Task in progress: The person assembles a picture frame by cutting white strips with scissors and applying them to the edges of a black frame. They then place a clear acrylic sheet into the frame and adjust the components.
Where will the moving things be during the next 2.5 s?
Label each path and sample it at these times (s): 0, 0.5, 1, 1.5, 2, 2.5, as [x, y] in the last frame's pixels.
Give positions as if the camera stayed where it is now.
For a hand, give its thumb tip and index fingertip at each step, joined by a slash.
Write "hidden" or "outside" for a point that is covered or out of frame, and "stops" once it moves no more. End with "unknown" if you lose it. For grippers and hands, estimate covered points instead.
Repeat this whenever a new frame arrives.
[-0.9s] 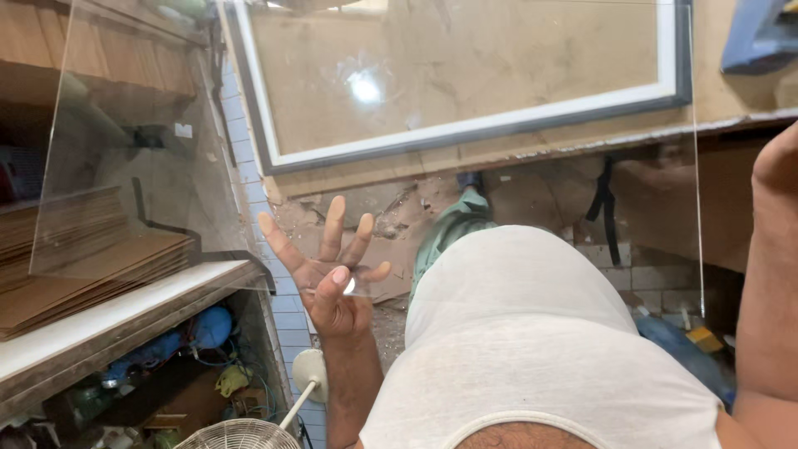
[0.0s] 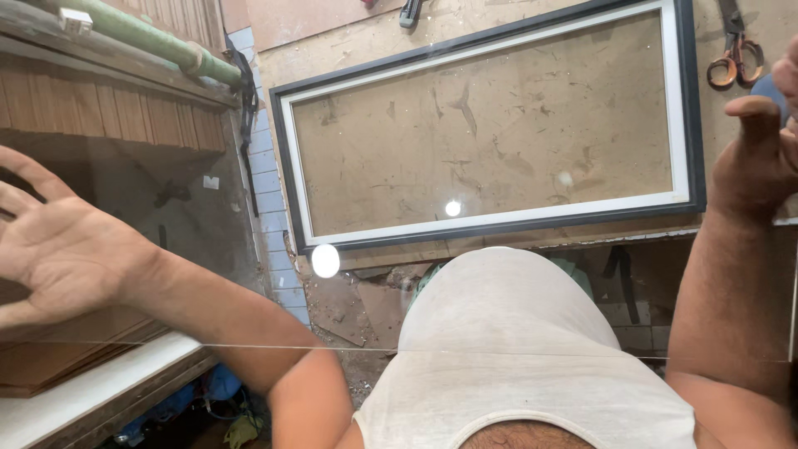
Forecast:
clear acrylic sheet: [387, 162] [406, 125] [448, 147] [460, 148] stops
right hand: [736, 100]/[734, 97] [791, 65]/outside [679, 124]/[695, 102] [672, 131]/[700, 102] [668, 130]/[697, 96] [696, 181]/[722, 165]

